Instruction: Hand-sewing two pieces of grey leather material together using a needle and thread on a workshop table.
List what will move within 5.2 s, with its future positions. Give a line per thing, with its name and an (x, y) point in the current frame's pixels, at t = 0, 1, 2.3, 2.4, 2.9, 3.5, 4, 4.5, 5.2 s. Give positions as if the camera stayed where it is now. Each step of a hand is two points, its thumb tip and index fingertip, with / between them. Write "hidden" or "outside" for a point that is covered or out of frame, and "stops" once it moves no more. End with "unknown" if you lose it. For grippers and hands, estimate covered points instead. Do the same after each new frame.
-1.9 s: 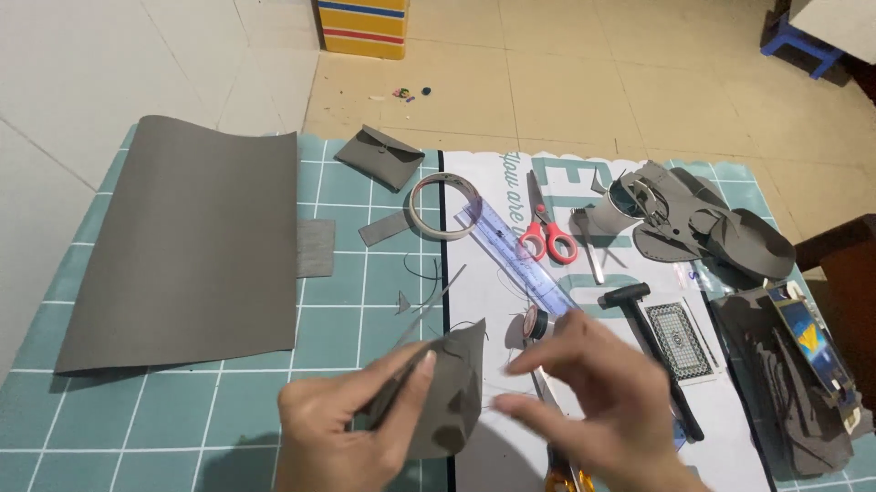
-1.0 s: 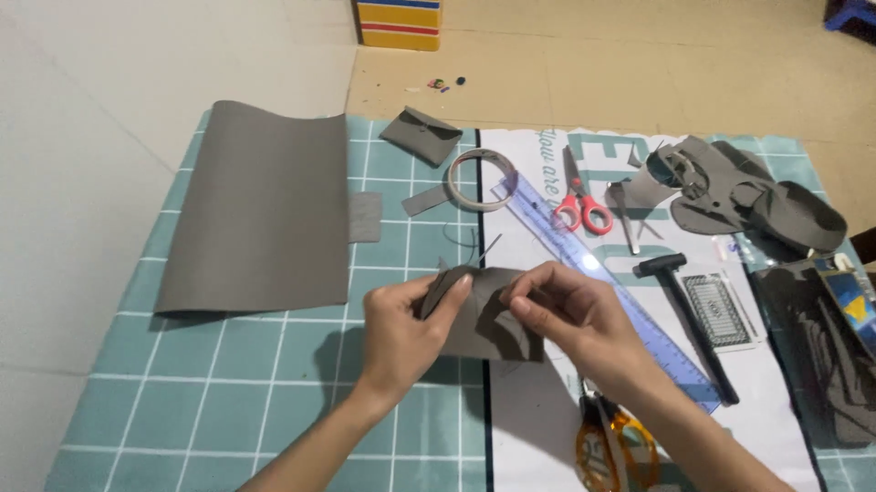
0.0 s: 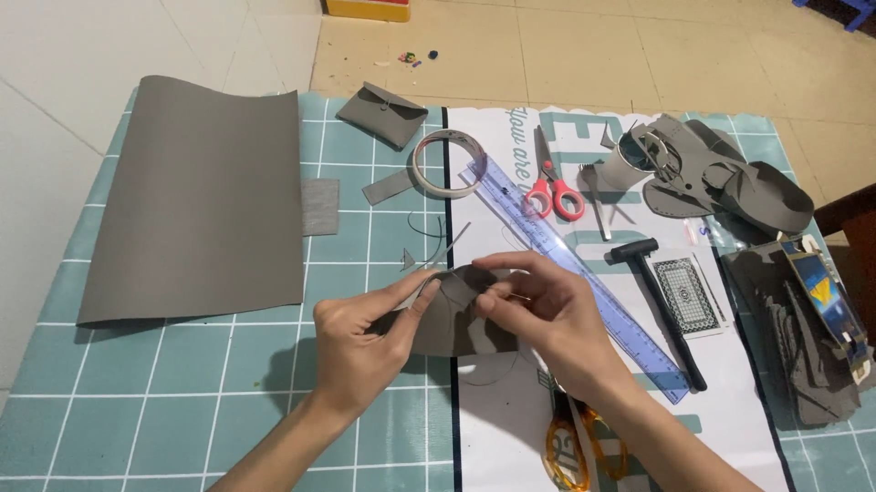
grey leather pieces with stitched seam: (454, 314) (445, 296) (438, 320) (433, 323) (433, 318) (439, 315) (440, 315) (450, 298) (463, 317)
sewing needle with thread: (475, 295) (475, 309) (473, 269) (460, 275) (452, 279) (453, 268) (452, 269) hidden hidden
left hand: (433, 294)/(430, 272) (410, 278)/(405, 259) (424, 285)/(431, 291) (432, 286)/(429, 293) (426, 325)/(427, 308) (435, 319)/(426, 316) (429, 310)/(432, 307) (414, 304)/(427, 287) (416, 318)/(437, 284)
right hand: (481, 301)/(474, 268) (497, 314)/(480, 314) (487, 273)/(483, 283) (472, 275)/(460, 274) (477, 271)/(463, 275) (480, 269)/(468, 269) (483, 270)/(463, 270) (574, 220)/(578, 242) unknown

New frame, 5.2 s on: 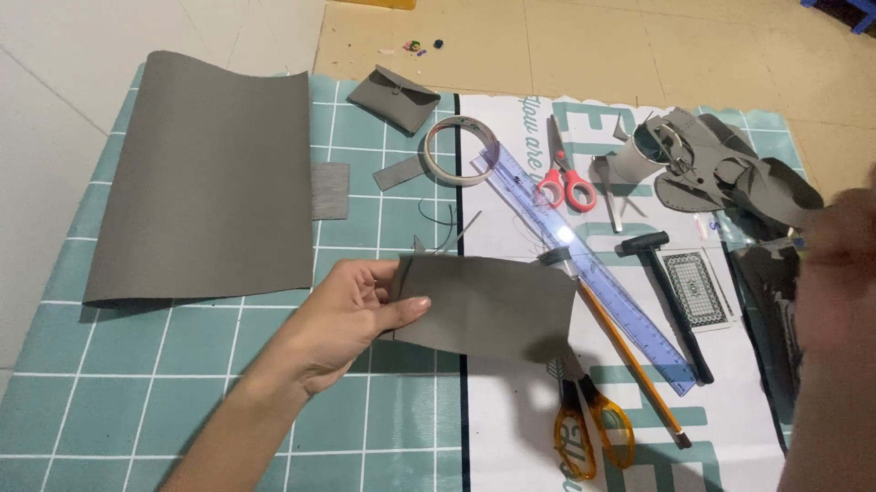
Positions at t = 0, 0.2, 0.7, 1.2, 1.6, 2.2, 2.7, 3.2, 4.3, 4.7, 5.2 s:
grey leather pieces with stitched seam: (479, 306) (496, 327) (479, 335) (473, 335) (471, 335) (473, 341) (471, 343) (473, 344) (473, 346) stops
sewing needle with thread: hidden hidden (494, 287) (482, 289) (477, 285) (467, 294) stops
left hand: (432, 306)/(453, 272) (444, 321)/(463, 300) (472, 337)/(491, 326) (478, 337)/(492, 323) (472, 332)/(483, 331) (472, 332)/(482, 335) (473, 322)/(476, 344) (472, 321)/(475, 347) (478, 322)/(479, 348) (482, 316)/(475, 348) (484, 313)/(488, 333)

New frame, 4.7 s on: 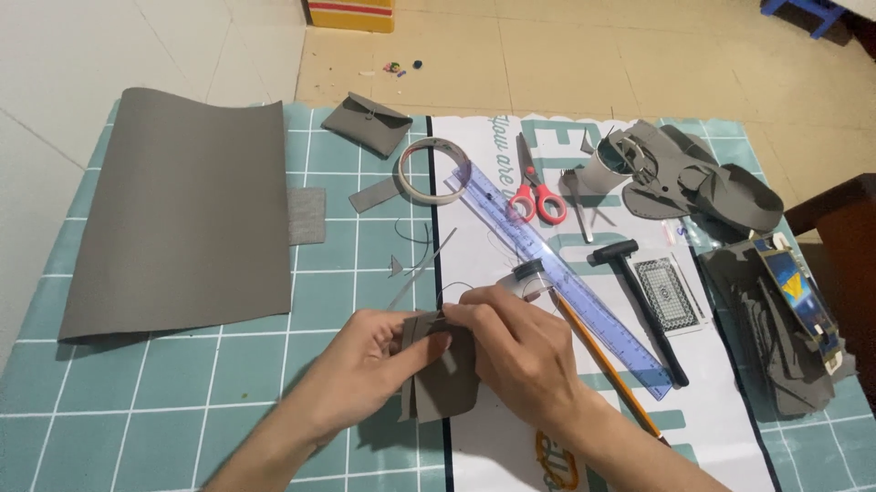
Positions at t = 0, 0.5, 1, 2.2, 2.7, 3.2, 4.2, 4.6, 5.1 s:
grey leather pieces with stitched seam: (445, 369) (446, 366) (462, 343) (452, 354) (445, 351) (451, 360) (451, 351) (447, 340) (450, 353)
sewing needle with thread: (439, 317) (442, 313) (557, 266) (460, 324) (488, 301) (460, 321) stops
left hand: (454, 331)/(449, 363) (456, 328)/(462, 347) (449, 325)/(465, 324) (439, 341)/(452, 309) (429, 326)/(444, 305) (440, 338)/(456, 314) (434, 351)/(443, 313) (405, 357)/(442, 320) (434, 354)/(441, 319)
right hand: (480, 303)/(459, 310) (477, 307)/(459, 307) (567, 279)/(564, 269) (478, 336)/(478, 316) (504, 310)/(497, 298) (474, 337)/(477, 321) stops

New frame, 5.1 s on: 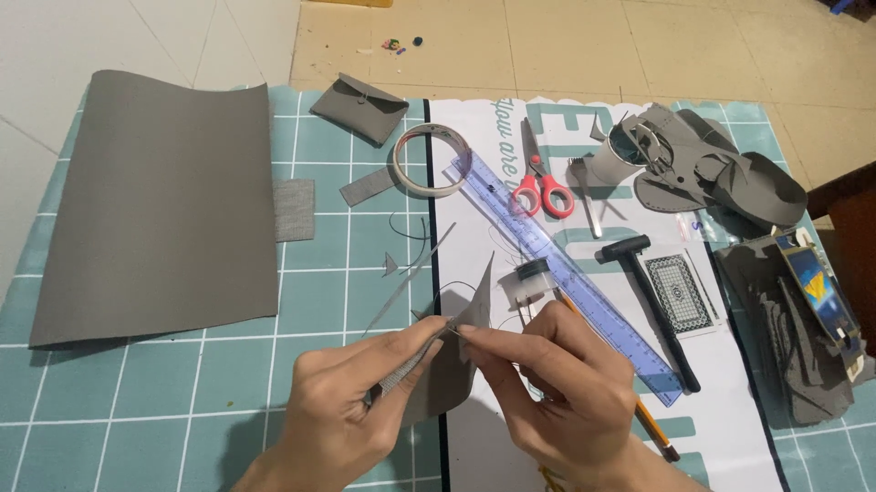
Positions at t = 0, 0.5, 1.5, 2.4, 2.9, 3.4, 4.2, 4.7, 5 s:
grey leather pieces with stitched seam: (446, 358) (445, 349) (447, 319) (456, 324) (451, 310) (451, 315) (442, 328) (443, 324) (448, 311)
left hand: (429, 359)/(437, 322) (411, 357)/(442, 321) (395, 355)/(446, 318) (391, 355)/(452, 321) (435, 342)/(448, 316) (386, 360)/(441, 319) (424, 335)/(431, 314) (416, 340)/(429, 320) (400, 335)/(432, 323)
right hand: (476, 339)/(472, 327) (477, 336)/(467, 323) (492, 331)/(469, 325) (481, 326)/(478, 332) (478, 331)/(474, 335) (462, 335)/(465, 332) (463, 335)/(457, 322) (471, 339)/(454, 318) (474, 333)/(454, 317)

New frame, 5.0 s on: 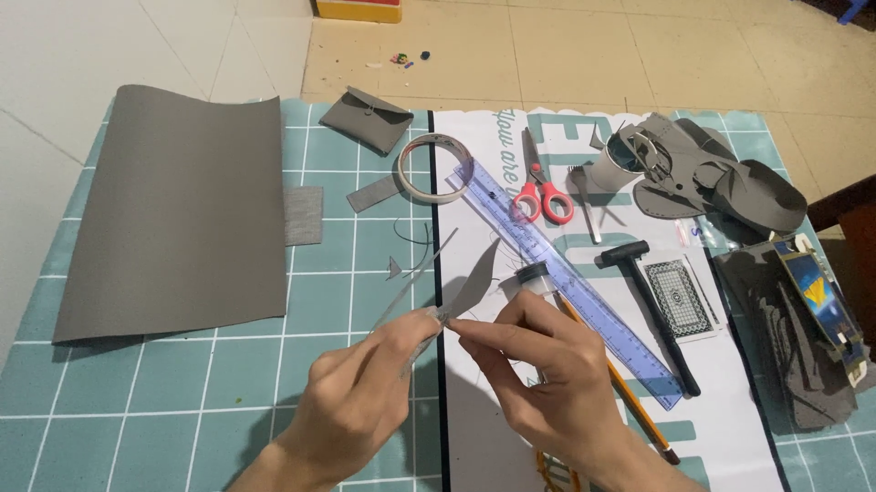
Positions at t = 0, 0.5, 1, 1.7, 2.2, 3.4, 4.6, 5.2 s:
grey leather pieces with stitched seam: (446, 314) (457, 316) (451, 337) (452, 334) (448, 320) (482, 359) (489, 392) (469, 408)
sewing needle with thread: (445, 324) (448, 333) (457, 347) (459, 343) (448, 333) (505, 241) (494, 224) (583, 164)
left hand: (399, 338)/(431, 326) (408, 345)/(436, 335) (417, 352)/(433, 340) (413, 355)/(442, 338) (417, 327)/(431, 303) (425, 328)/(447, 314) (436, 352)/(461, 334) (446, 367)/(468, 343)
right hand: (472, 337)/(451, 320) (471, 343)/(455, 328) (465, 351)/(460, 342) (462, 348)/(467, 347) (453, 342)/(455, 354) (525, 252)/(507, 261) (498, 231)/(501, 230) (578, 168)/(584, 170)

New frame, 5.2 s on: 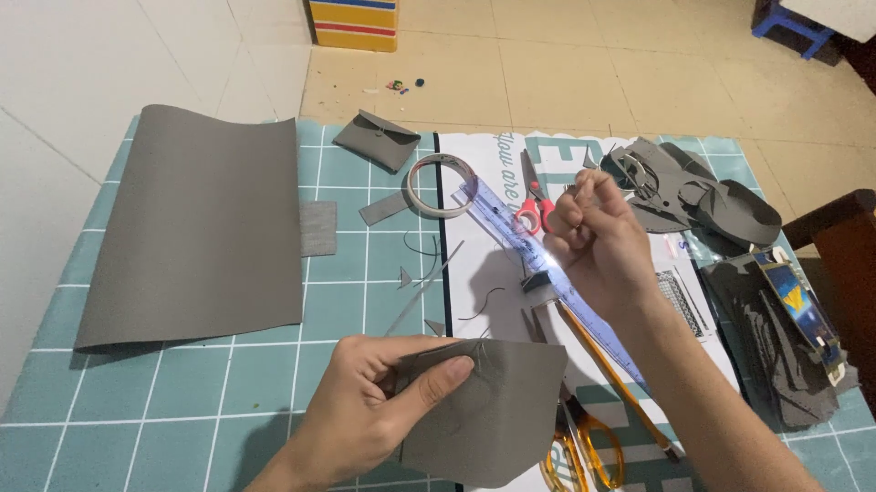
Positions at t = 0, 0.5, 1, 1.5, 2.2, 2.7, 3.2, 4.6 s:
grey leather pieces with stitched seam: (486, 407) (481, 415) (479, 416) (477, 434) (475, 435) (473, 447) (478, 451) (472, 444)
sewing needle with thread: (580, 184) (615, 186) (602, 173) (576, 229) (522, 346) (531, 342) (537, 328) (510, 313)
left hand: (464, 369)/(482, 348) (467, 375)/(481, 353) (463, 375)/(482, 350) (466, 399)/(489, 380) (470, 412)/(495, 399) (473, 431)/(500, 415) (469, 432)/(496, 416) (466, 418)/(488, 402)
right hand: (576, 189)/(581, 190) (612, 176)/(624, 173) (649, 152)/(644, 162) (582, 285)/(577, 276) (498, 369)/(492, 384) (506, 398)/(508, 394) (514, 378)/(492, 368) (504, 326)/(506, 335)

